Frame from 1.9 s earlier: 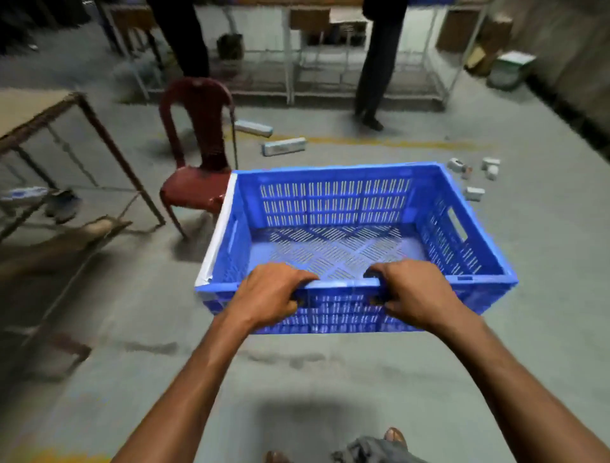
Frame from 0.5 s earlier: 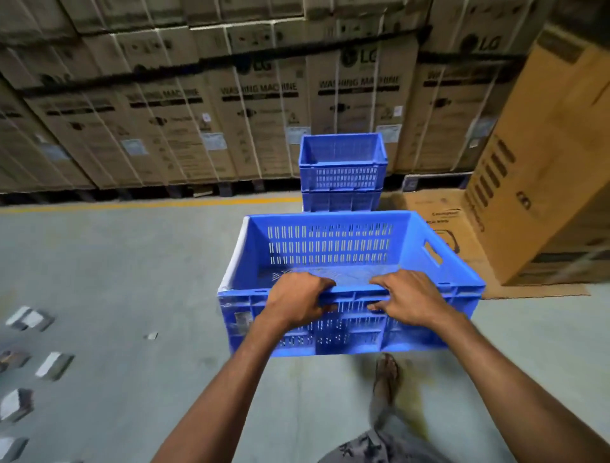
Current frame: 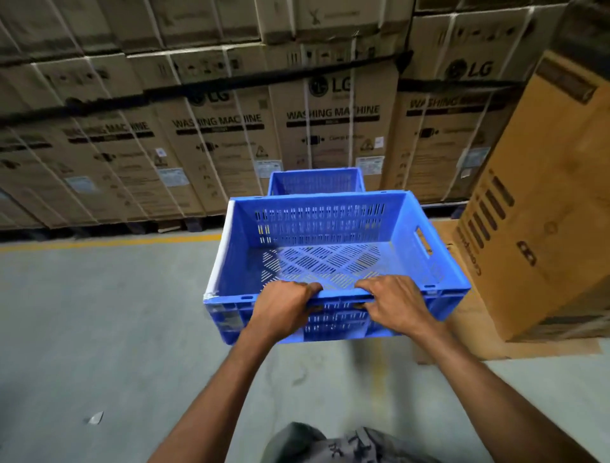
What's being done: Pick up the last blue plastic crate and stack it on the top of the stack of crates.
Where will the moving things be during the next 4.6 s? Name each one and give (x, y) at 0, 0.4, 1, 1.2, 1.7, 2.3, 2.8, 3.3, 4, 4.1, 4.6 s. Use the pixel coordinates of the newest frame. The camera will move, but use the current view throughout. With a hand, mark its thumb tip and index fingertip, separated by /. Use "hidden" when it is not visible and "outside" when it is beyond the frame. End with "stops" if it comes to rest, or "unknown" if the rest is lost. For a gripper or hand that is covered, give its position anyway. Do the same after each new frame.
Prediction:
blue plastic crate with white taped edge: (334, 263) (317, 176) (315, 167) (316, 165) (317, 167) (318, 174) (319, 176) (317, 184) stops
left hand: (321, 303)/(310, 289) (304, 184)/(299, 177) (304, 179)/(300, 177) (305, 178)/(302, 177) (306, 183)/(304, 182) (307, 186)/(302, 182) (307, 187)/(301, 182) (299, 213)/(295, 204) (296, 212)/(298, 209) stops
right hand: (357, 300)/(362, 290) (326, 185)/(329, 178) (324, 180)/(325, 176) (323, 179)/(326, 176) (324, 183)/(329, 181) (340, 187)/(341, 184) (340, 187)/(336, 181) (331, 219)/(333, 210) (336, 209)/(336, 207) stops

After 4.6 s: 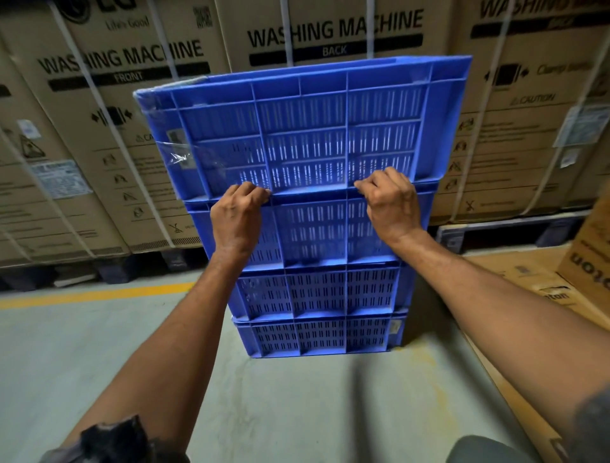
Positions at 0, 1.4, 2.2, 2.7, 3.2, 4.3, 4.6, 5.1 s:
left hand: (254, 198)/(260, 198) (270, 271)/(266, 275) (272, 334)/(277, 322) (276, 329)/(276, 329) (279, 315)/(281, 321) (263, 303)/(262, 307) (209, 268)/(208, 261) (208, 266)/(214, 270)
right hand: (370, 184)/(369, 189) (370, 266)/(364, 265) (339, 324)/(334, 320) (316, 318)/(321, 329) (320, 313)/(320, 317) (328, 304)/(339, 304) (255, 282)/(248, 266) (258, 283)/(238, 267)

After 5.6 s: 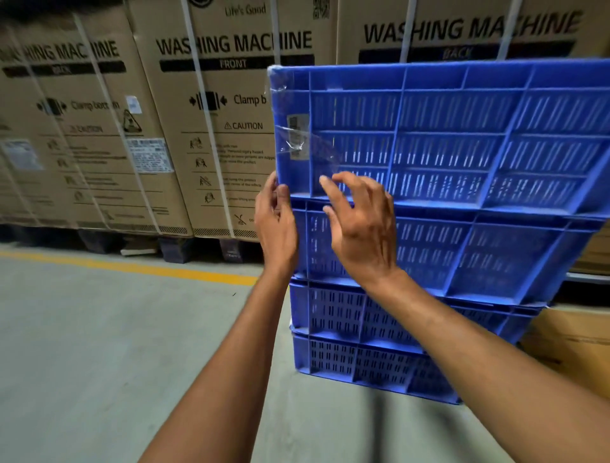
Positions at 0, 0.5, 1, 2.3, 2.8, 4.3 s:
left hand: (284, 187)/(280, 180) (365, 193)/(350, 179) (446, 216)/(463, 200) (436, 209)/(436, 201) (426, 212)/(430, 206) (406, 98)/(409, 64)
right hand: (338, 205)/(331, 186) (431, 201)/(434, 200) (548, 231)/(559, 205) (509, 217)/(506, 201) (507, 208)/(499, 206) (497, 78)/(503, 68)

